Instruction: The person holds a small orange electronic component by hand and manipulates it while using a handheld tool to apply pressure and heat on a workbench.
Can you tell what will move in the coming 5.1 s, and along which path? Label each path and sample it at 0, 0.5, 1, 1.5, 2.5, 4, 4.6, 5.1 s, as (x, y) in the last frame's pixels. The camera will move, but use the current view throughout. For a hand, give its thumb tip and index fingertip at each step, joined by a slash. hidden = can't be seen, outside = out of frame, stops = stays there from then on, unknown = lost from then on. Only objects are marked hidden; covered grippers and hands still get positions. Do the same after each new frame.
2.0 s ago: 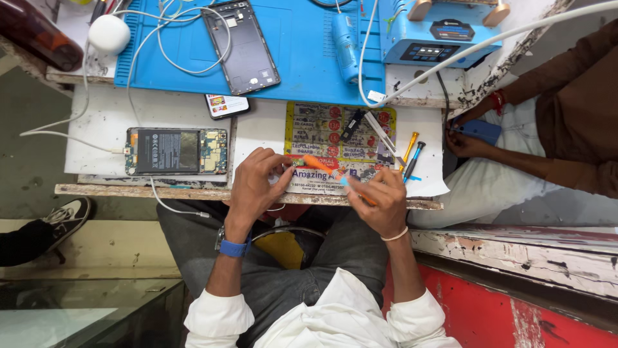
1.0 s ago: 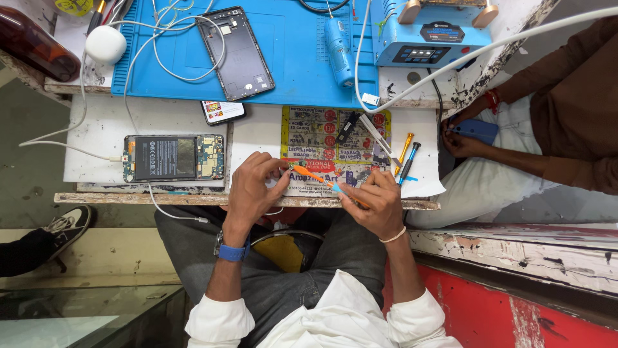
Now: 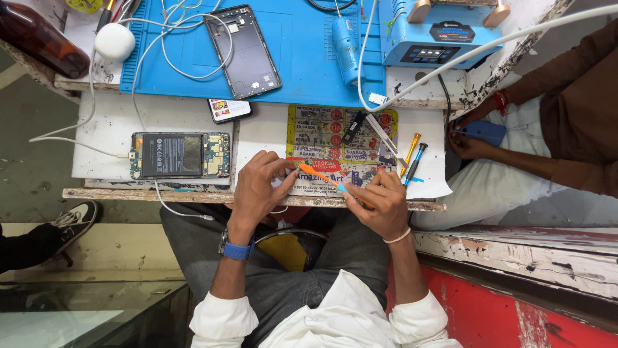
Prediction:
left hand: (294, 174)/(292, 168) (294, 173)/(292, 167) (293, 173)/(292, 167) (294, 172)/(291, 168) (295, 172)/(291, 167) (297, 169)/(294, 153) (294, 168)/(294, 158) (295, 169)/(293, 160)

